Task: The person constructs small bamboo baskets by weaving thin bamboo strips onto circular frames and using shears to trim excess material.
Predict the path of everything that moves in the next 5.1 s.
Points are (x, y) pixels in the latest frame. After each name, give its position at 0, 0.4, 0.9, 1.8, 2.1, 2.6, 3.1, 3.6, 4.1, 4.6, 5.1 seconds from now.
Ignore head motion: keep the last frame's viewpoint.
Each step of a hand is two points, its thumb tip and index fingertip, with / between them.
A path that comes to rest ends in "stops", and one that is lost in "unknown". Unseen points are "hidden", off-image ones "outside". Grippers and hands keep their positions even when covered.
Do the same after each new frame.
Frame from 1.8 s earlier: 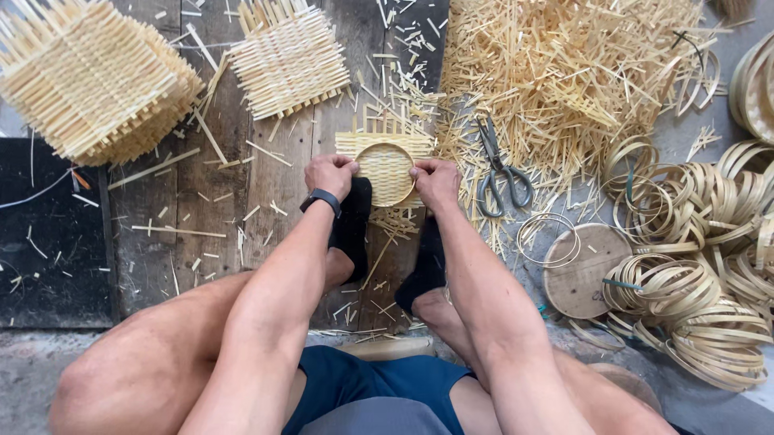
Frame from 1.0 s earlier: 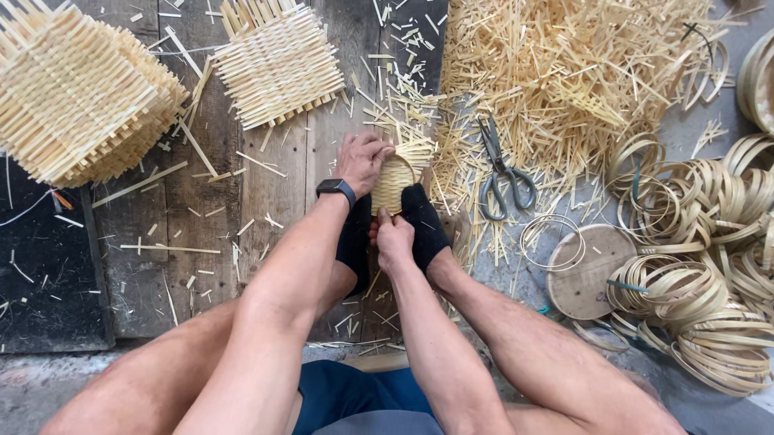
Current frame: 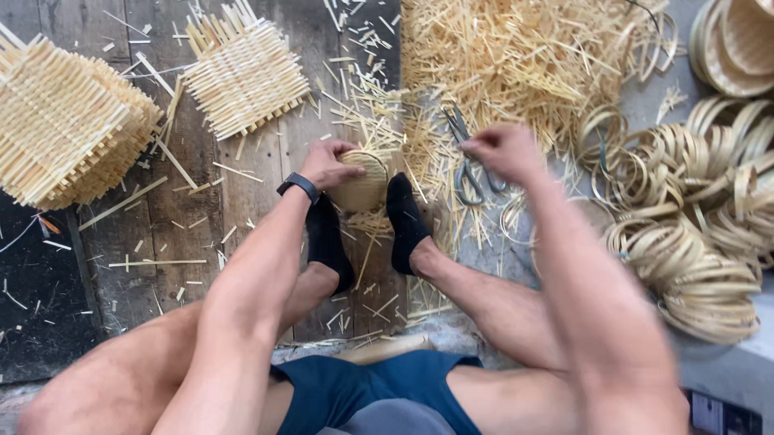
metal shears: (467, 152) (467, 152) (472, 184) (434, 182) (442, 185) (433, 183) (431, 182) (432, 178) (422, 185) stops
round wooden mold with block handle: hidden (371, 196) (379, 167) (379, 181) (383, 182) (377, 183) (378, 187) (376, 187) (375, 190) (372, 188) (368, 190)
woven bamboo mat for a small basket: (360, 180) (370, 188) (379, 160) (379, 172) (383, 176) (376, 177) (378, 180) (374, 182) (374, 183) (372, 184) (368, 187)
bamboo rim ring: (359, 181) (370, 197) (377, 167) (379, 180) (382, 182) (376, 183) (378, 188) (375, 188) (374, 188) stops
left hand: (365, 163)/(358, 147) (374, 225)/(380, 210) (378, 194)/(379, 159) (390, 196)/(375, 170) (382, 201)/(384, 170) (392, 199)/(376, 167) (385, 206)/(390, 179) (386, 205)/(377, 173) (380, 209)/(382, 178) (374, 209)/(383, 178) (376, 207)/(375, 179)
right hand: (463, 151)/(474, 150) (494, 204)/(505, 195) (469, 222)/(477, 213) (441, 201)/(458, 192) (455, 200)/(466, 194) (444, 197)/(457, 191) (441, 197)/(456, 186) (434, 199)/(454, 182) (432, 203)/(447, 192) stops

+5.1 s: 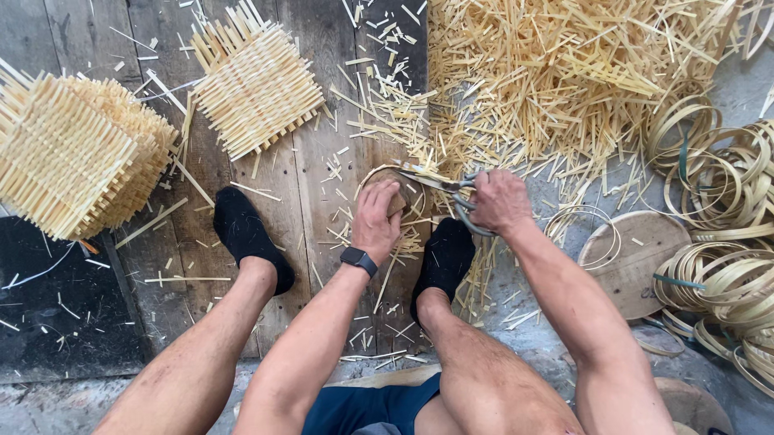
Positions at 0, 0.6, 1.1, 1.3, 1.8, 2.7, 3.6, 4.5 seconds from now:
metal shears: (452, 186) (471, 183) (518, 170) (518, 170) (518, 170) (518, 170) (509, 220) (461, 214)
round wooden mold with block handle: (389, 196) (391, 200) (402, 210) (402, 210) (392, 198) (395, 194) (387, 191) (394, 194)
woven bamboo mat for a small basket: (389, 193) (391, 199) (402, 205) (403, 208) (391, 198) (395, 194) (387, 191) (393, 194)
bamboo rim ring: (389, 196) (391, 200) (402, 207) (403, 209) (391, 198) (395, 194) (387, 191) (393, 194)
left hand: (398, 214)/(396, 185) (383, 217)/(402, 196) (388, 191)/(387, 183) (389, 190)/(384, 186) (374, 217)/(377, 217) (372, 211)/(372, 210) (381, 212)/(380, 212) (389, 215)/(385, 214)
right hand: (470, 197)/(486, 188) (488, 193)/(506, 194) (427, 199)/(431, 189) (425, 194)/(430, 197) (422, 210)/(424, 210) (462, 184)/(469, 185) (500, 247)/(512, 246) (475, 230)/(489, 232)

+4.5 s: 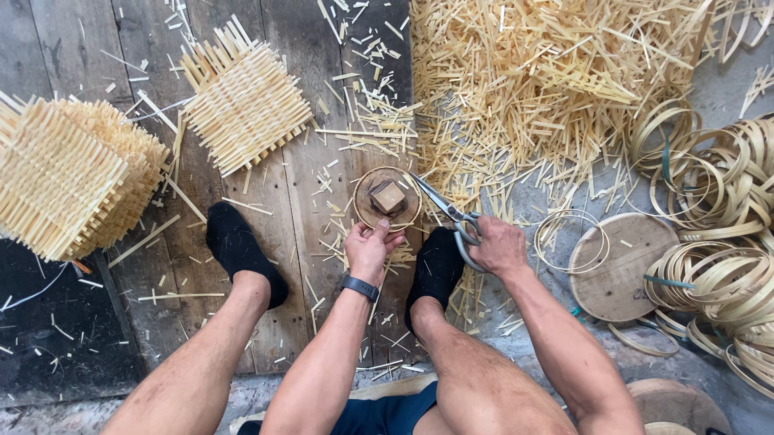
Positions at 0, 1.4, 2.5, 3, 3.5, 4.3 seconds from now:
metal shears: (455, 217) (491, 204) (491, 204) (491, 204) (491, 204) (520, 189)
round wooden mold with block handle: (387, 199) (438, 249) (367, 208) (353, 205) hidden hidden
woven bamboo mat for a small basket: (387, 199) (389, 165) hidden hidden hidden hidden
bamboo rim ring: (387, 199) (389, 165) hidden hidden hidden hidden
woven bamboo mat for a small basket: (247, 106) (247, 106) (229, 100) (299, 128) (364, 196) (369, 192)
left hand: (383, 220)/(379, 220) (358, 143)/(364, 147) (255, 151)/(247, 136) (293, 180)/(295, 171) (341, 203)/(311, 183) (331, 191)/(286, 170)
right hand: (470, 233)/(484, 234) (461, 233)/(439, 234) (392, 220)/(390, 231) (429, 187)/(399, 191) (394, 198)/(401, 183) (499, 204)/(517, 196)

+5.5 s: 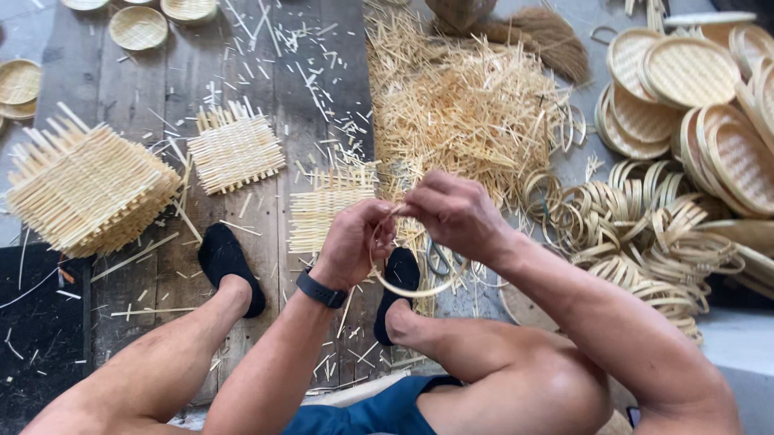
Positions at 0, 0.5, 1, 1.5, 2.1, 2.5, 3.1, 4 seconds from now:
bamboo rim ring: (415, 254) (403, 277) (373, 226) (360, 218) (344, 228) stops
left hand: (382, 196)/(394, 210) (359, 186)/(361, 233) (339, 183)/(343, 200) (326, 179)/(336, 196) (319, 225)/(314, 218) (318, 224)/(316, 221) (320, 227)/(313, 225) (333, 200)/(333, 195)
right hand: (402, 211)/(405, 201) (383, 231)/(387, 225) (410, 187)/(396, 203) (399, 192)/(389, 201) (368, 221)/(373, 218) (367, 219)/(371, 215) (369, 219)/(374, 216) (343, 238)/(341, 255)

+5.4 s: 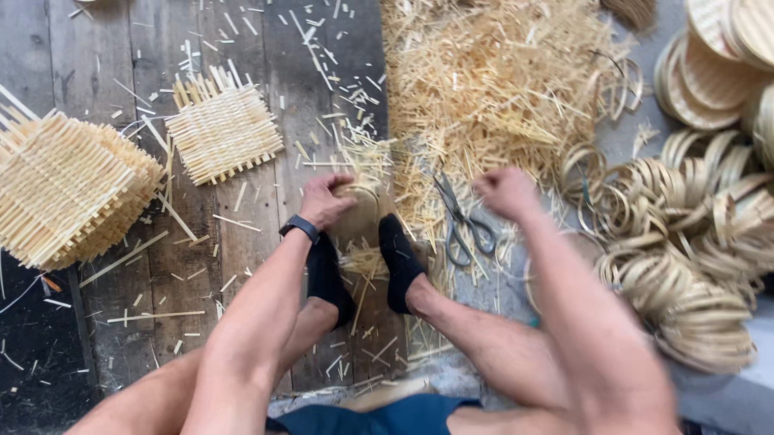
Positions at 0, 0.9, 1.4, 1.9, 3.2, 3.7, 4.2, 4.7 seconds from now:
metal shears: (460, 221) (455, 232) (434, 219) (421, 207) stops
round wooden mold with block handle: hidden (365, 180) (369, 191) (370, 190) (373, 191) (369, 196) stops
woven bamboo mat for a small basket: (354, 208) (359, 179) (364, 190) (366, 188) (369, 193) (366, 198) stops
bamboo rim ring: (352, 210) (360, 185) (364, 195) (366, 195) (369, 197) (366, 201) stops
left hand: (356, 198)/(353, 179) (363, 210)/(367, 177) (370, 215)/(363, 186) (376, 213)/(371, 189) (376, 208)/(365, 186) (374, 211)/(362, 188) (377, 219)/(373, 190) (375, 217)/(361, 191)
right hand: (473, 182)/(480, 182) (460, 260)/(466, 247) (429, 236)/(452, 221) (439, 216)/(447, 210) stops

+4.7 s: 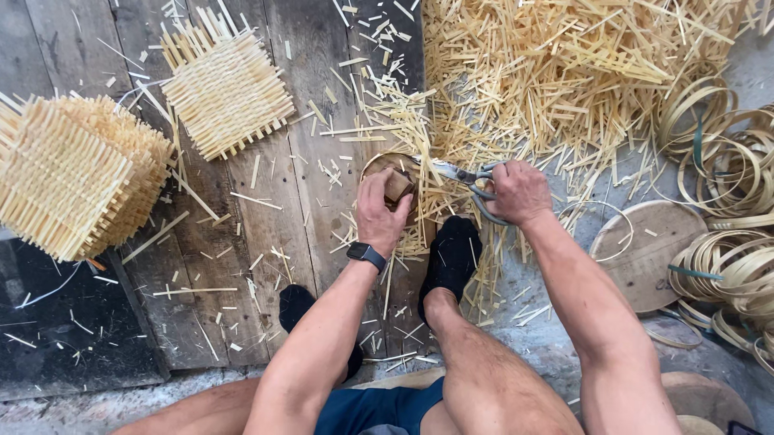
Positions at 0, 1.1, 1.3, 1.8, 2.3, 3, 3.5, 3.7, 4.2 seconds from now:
metal shears: (467, 179) (462, 180) (447, 177) (531, 157) (527, 163) stops
round wooden mold with block handle: (394, 184) (393, 186) (394, 190) (394, 184) (401, 198) (401, 198) (396, 199) (396, 200) (405, 217)
woven bamboo mat for a small basket: (394, 181) (393, 185) (394, 189) (393, 183) (394, 189) (403, 199) (396, 197) stops
bamboo rim ring: (393, 184) (393, 186) (394, 190) (393, 183) (394, 191) (403, 200) (396, 197) stops
left hand: (407, 198)/(388, 169) (398, 212)/(414, 188) (395, 212)/(416, 195) (398, 184)/(375, 170) (379, 171)/(373, 161) (388, 170)/(388, 167) (377, 205)/(385, 207) (378, 207)/(384, 207) (380, 184)/(387, 189)
right hand: (485, 185)/(500, 176) (479, 192)/(497, 181) (462, 189)/(485, 178) (508, 197)/(546, 172) (483, 187)/(480, 181) (427, 187)/(426, 188) (417, 203)/(421, 210) (421, 203)/(423, 209) (416, 217)/(421, 209)

